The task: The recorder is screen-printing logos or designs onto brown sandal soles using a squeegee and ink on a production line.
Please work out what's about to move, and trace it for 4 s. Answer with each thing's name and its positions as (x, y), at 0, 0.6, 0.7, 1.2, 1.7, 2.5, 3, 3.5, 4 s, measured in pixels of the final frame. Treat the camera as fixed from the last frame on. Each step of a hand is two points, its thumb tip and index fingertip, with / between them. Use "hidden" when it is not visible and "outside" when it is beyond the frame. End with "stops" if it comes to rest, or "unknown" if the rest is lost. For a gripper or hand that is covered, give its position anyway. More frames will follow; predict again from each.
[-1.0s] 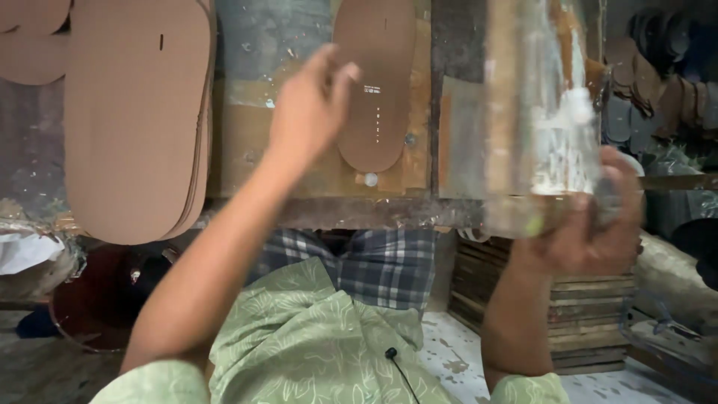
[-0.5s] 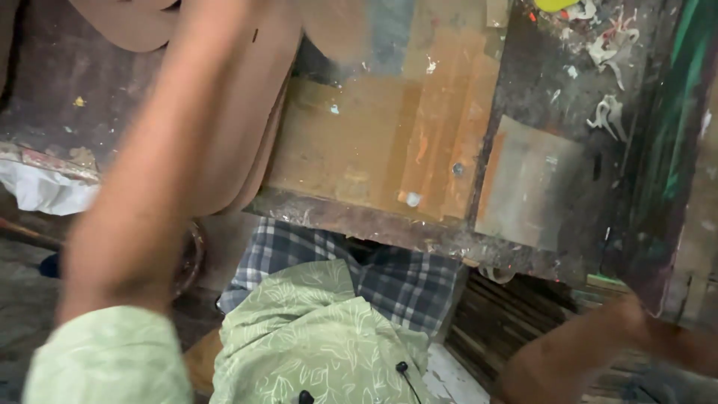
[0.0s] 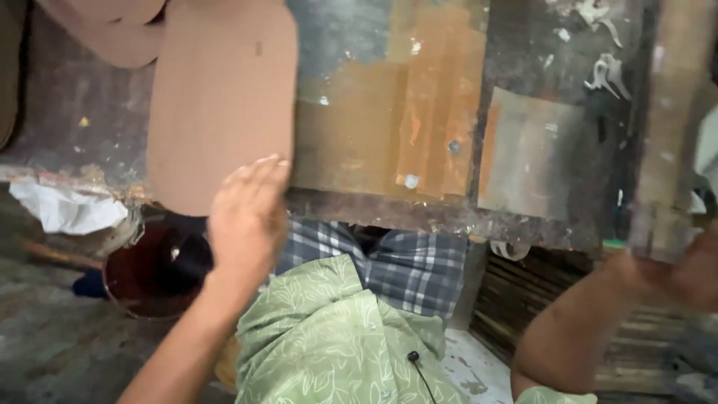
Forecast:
wooden screen-printing frame: (675, 123) (657, 167) (657, 173) (661, 157) (505, 118) (484, 134) (483, 124) (489, 117) (542, 131)
small ink-covered squeegee: (707, 151) outside outside outside (490, 155) (442, 178) (422, 169) (409, 165) (550, 217)
brown sandal sole: (222, 101) (419, 95) (418, 106) (428, 84) hidden hidden hidden hidden (399, 90)
left hand: (276, 197)/(284, 165) (468, 199)/(451, 141) (460, 220)/(447, 162) (456, 212)/(456, 150) (372, 151)/(368, 118) (358, 159)/(354, 141) (365, 179)/(350, 147) (362, 185)/(352, 151) (393, 139)/(385, 105)
right hand: outside outside outside outside (492, 165)/(500, 144) (445, 196)/(438, 177) (426, 181)/(418, 162) (413, 168)/(400, 166) (542, 213)/(541, 202)

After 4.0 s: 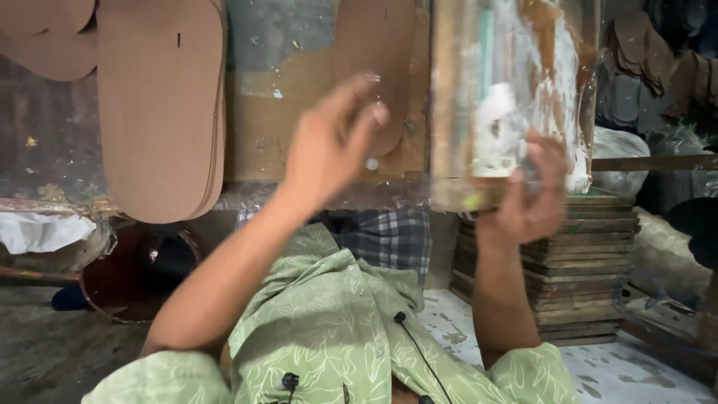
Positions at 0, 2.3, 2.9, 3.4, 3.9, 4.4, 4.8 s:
wooden screen-printing frame: (514, 90) (627, 95) (634, 154) (479, 100) (472, 109) (495, 103) (616, 107)
small ink-covered squeegee: (527, 171) (675, 118) (698, 154) (408, 179) (401, 99) (459, 186) (676, 149)
brown sandal sole: (159, 103) (348, 82) (391, 83) (385, 82) (377, 80) (367, 78) (379, 78)
left hand: (374, 111)/(363, 79) (394, 183)/(382, 133) (427, 216)/(422, 160) (356, 139)/(340, 124) (349, 162)/(340, 137) (396, 166)/(394, 128) (354, 74)/(342, 69)
right hand: (520, 168)/(519, 156) (693, 146)/(711, 124) (710, 200)/outside (416, 180)/(408, 167) (401, 114)/(390, 102) (466, 178)/(460, 167) (686, 202)/(701, 180)

